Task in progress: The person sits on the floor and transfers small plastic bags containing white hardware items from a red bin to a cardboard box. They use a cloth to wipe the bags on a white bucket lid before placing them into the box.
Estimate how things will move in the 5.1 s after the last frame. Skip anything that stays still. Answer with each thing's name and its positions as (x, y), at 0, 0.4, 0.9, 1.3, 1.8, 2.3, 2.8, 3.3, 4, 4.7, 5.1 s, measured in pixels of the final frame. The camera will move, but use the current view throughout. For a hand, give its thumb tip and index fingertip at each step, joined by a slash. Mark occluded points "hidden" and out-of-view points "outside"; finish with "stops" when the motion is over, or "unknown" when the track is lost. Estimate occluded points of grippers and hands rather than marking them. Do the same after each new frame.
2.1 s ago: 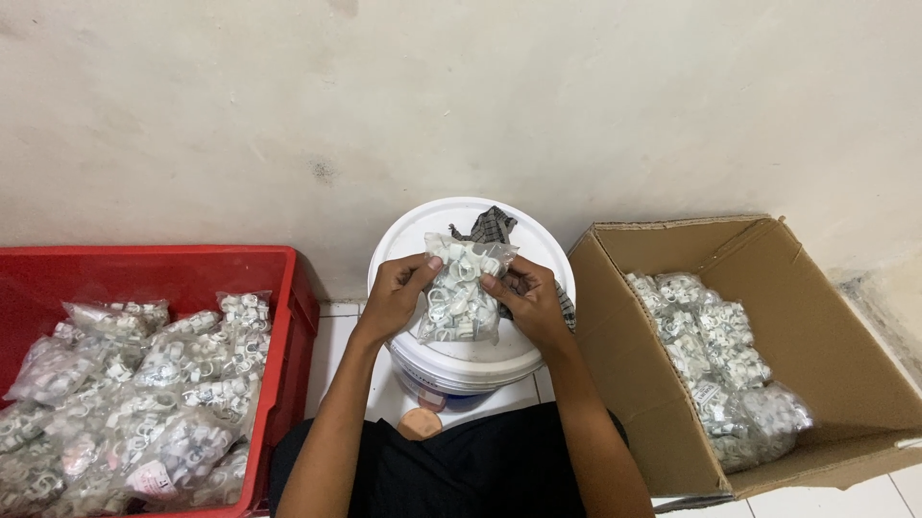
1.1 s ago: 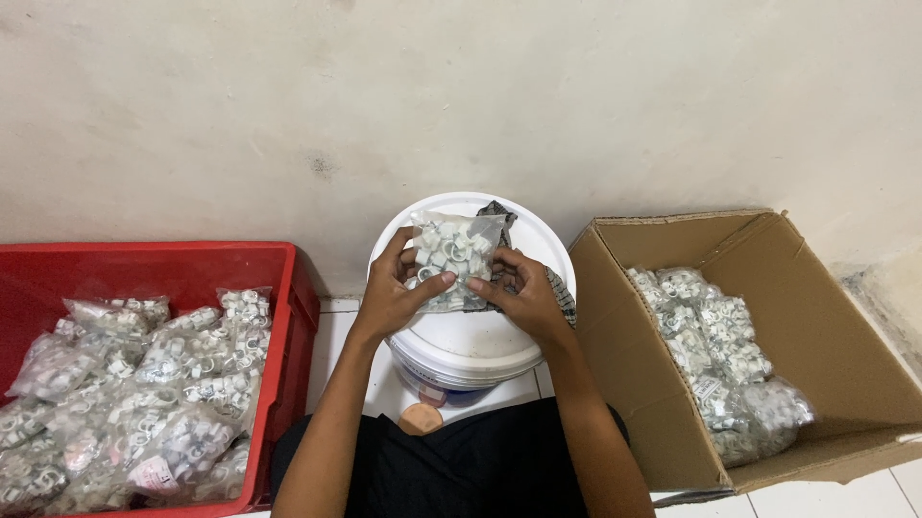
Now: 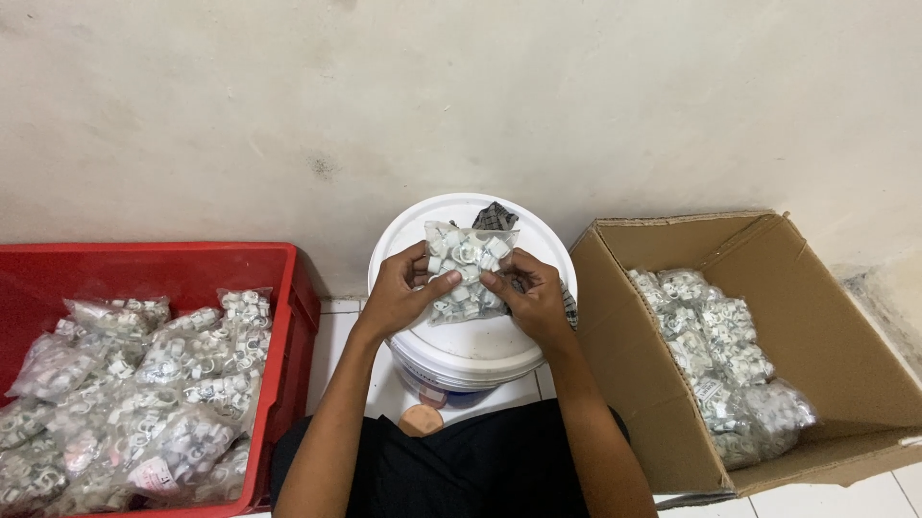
left hand: (463, 274)/(457, 255) (447, 271)/(443, 274) (455, 274)/(441, 272) (456, 274)/(448, 273) (466, 283)/(459, 273) (465, 282)/(456, 278) (461, 285)/(456, 267) (453, 282)/(449, 267) (434, 259)/(437, 287) (461, 271)/(452, 266) (468, 278)/(455, 276)
right hand: (483, 275)/(495, 277) (474, 272)/(489, 271) (492, 263)/(494, 266) (467, 293)/(470, 262) (467, 297)/(471, 266) (478, 283)/(481, 276) (474, 288)/(475, 270) (466, 293)/(470, 266) (481, 271)/(476, 251) (467, 273)/(469, 262) (490, 261)/(487, 270)

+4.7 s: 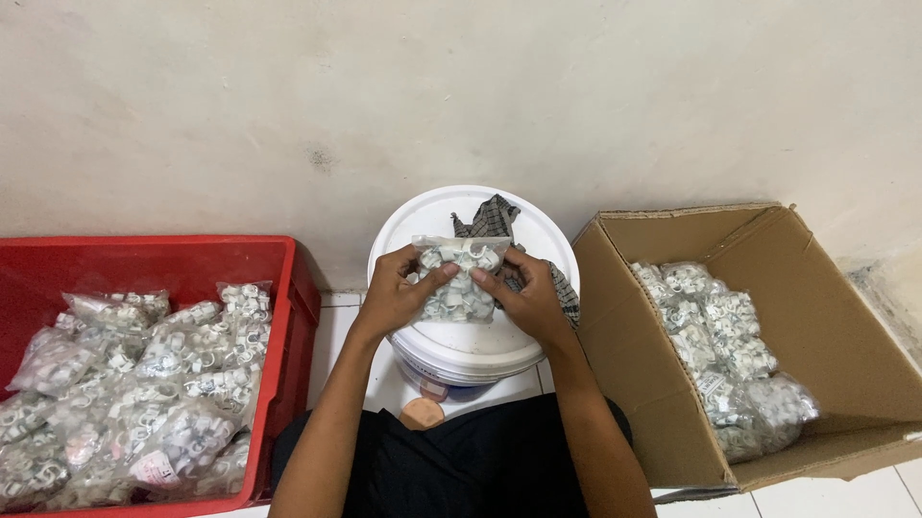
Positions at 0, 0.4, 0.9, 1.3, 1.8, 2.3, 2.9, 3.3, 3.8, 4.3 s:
clear plastic bag of white clips: (458, 278) (473, 268) (468, 264) (481, 264) (477, 259) (466, 272) (466, 262) (467, 276) stops
left hand: (462, 266)/(453, 261) (468, 273)/(456, 271) (457, 266)/(446, 251) (465, 295)/(471, 257) (470, 246)/(459, 251) (448, 244)/(445, 266) (471, 258)/(465, 237) (473, 274)/(463, 249) (469, 265)/(459, 241) (470, 286)/(458, 241)
right hand: (468, 268)/(469, 257) (491, 255)/(488, 265) (470, 266)/(477, 267) (490, 239)/(487, 255) (494, 253)/(489, 250) (481, 269)/(479, 254) (474, 272)/(473, 250) (481, 271)/(485, 262) (467, 283)/(475, 259) (471, 280)/(476, 255)

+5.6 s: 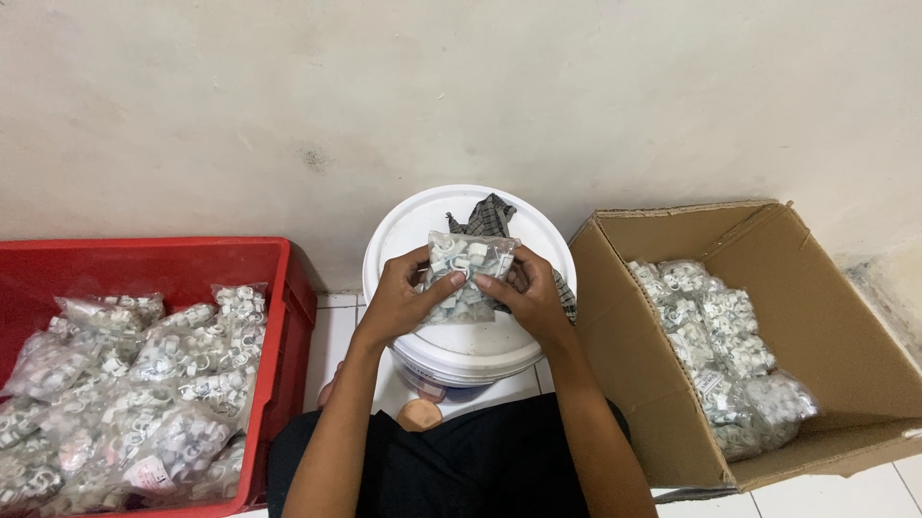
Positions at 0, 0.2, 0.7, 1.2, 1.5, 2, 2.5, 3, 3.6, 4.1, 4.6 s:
left hand: (472, 274)/(466, 261) (472, 273)/(466, 259) (475, 278)/(468, 268) (470, 281)/(465, 259) (468, 279)/(463, 252) (442, 252)/(445, 271) (457, 246)/(454, 265) (429, 261)/(421, 217) (452, 272)/(438, 242) (461, 272)/(438, 264) (459, 263)/(450, 269)
right hand: (471, 278)/(479, 255) (466, 281)/(475, 260) (468, 288)/(470, 257) (461, 287)/(463, 272) (473, 280)/(480, 257) (468, 275)/(470, 258) (472, 273)/(470, 252) (488, 257)/(490, 268) (523, 241)/(476, 260) (495, 253)/(484, 273) (470, 274)/(472, 254)

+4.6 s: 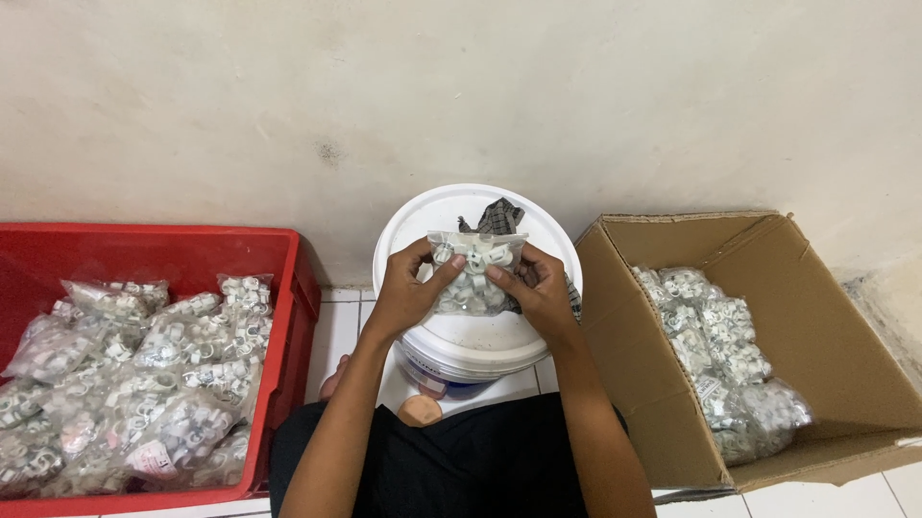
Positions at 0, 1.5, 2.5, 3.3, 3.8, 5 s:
gray checked cloth: (503, 223) (503, 223) (503, 223) (572, 210) (510, 217) (506, 205)
left hand: (475, 257)/(465, 264) (478, 277)/(466, 273) (478, 262)/(457, 267) (489, 312)/(466, 227) (485, 305)/(451, 224) (488, 305)/(452, 224)
right hand: (484, 269)/(486, 251) (490, 270)/(488, 254) (489, 254)/(496, 261) (539, 226)/(552, 217) (471, 261)/(468, 237) (463, 273)/(458, 238)

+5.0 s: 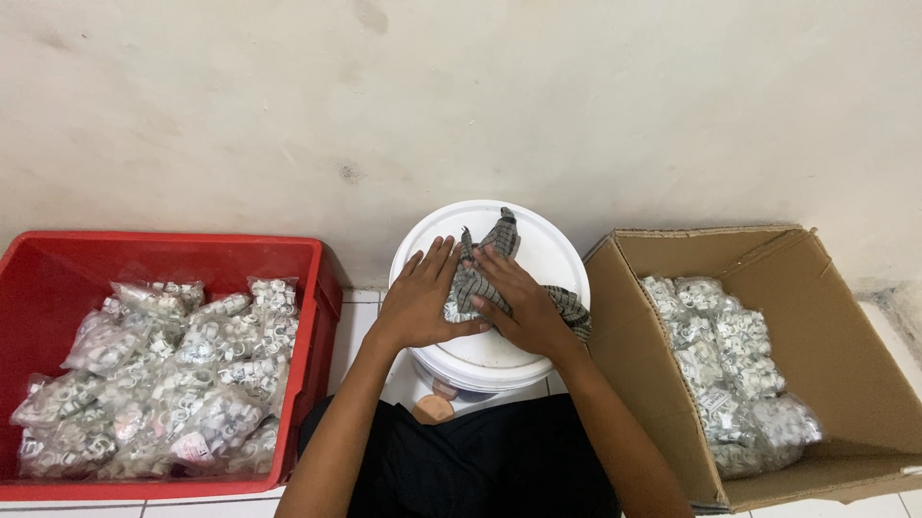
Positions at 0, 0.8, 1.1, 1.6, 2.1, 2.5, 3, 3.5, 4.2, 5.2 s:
left hand: (493, 331)/(462, 249) (484, 333)/(462, 247) (491, 332)/(463, 249) (480, 336)/(458, 253) (491, 334)/(463, 251) (468, 336)/(461, 250) (481, 343)/(460, 245) (492, 338)/(462, 254) (490, 333)/(464, 248) (498, 334)/(464, 254)
right hand: (471, 300)/(467, 265) (466, 320)/(461, 276) (471, 297)/(475, 253) (469, 299)/(472, 253) (482, 278)/(479, 269) (464, 318)/(457, 286) (465, 326)/(458, 287) (466, 311)/(468, 255) (471, 317)/(463, 281) (471, 297)/(476, 250)

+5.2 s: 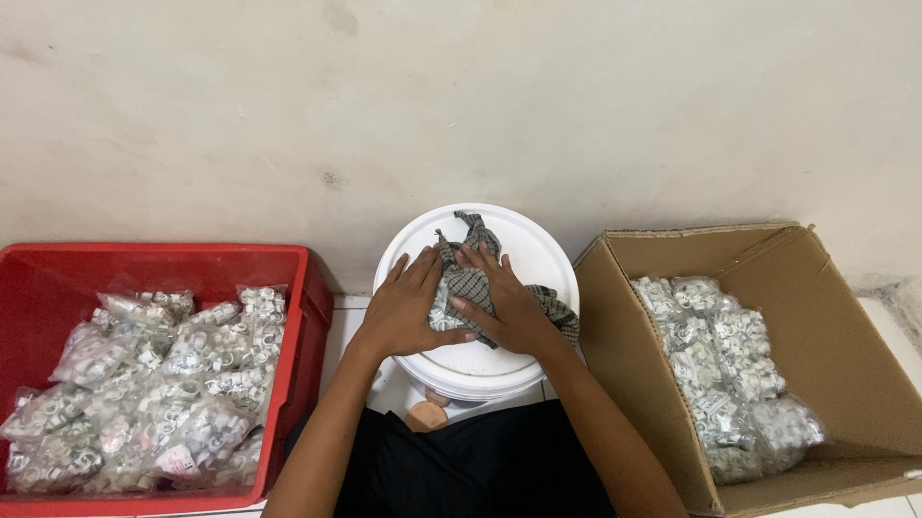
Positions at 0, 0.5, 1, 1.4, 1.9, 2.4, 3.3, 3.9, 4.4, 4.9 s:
clear plastic bag of white clips: (449, 301) (451, 301) (451, 299) (449, 302) (450, 304) (458, 299) (445, 310) (448, 314) (538, 341) (697, 348)
gray checked cloth: (484, 281) (483, 282) (480, 288) (478, 294) (484, 296) (517, 270) (533, 270) stops
left hand: (480, 341)/(447, 259) (480, 340)/(449, 260) (478, 338)/(450, 257) (468, 338)/(446, 252) (474, 343)/(447, 258) (473, 346)/(447, 259) (449, 362)/(416, 262) (454, 366)/(425, 269) (540, 412)/(524, 271) (670, 406)/(699, 282)
right hand: (451, 303)/(457, 255) (448, 311)/(460, 256) (453, 313)/(453, 273) (447, 343)/(440, 302) (449, 324)/(445, 286) (484, 271)/(498, 246) (451, 375)/(479, 257) (434, 366)/(475, 268) (519, 411)/(596, 297) (669, 406)/(762, 329)

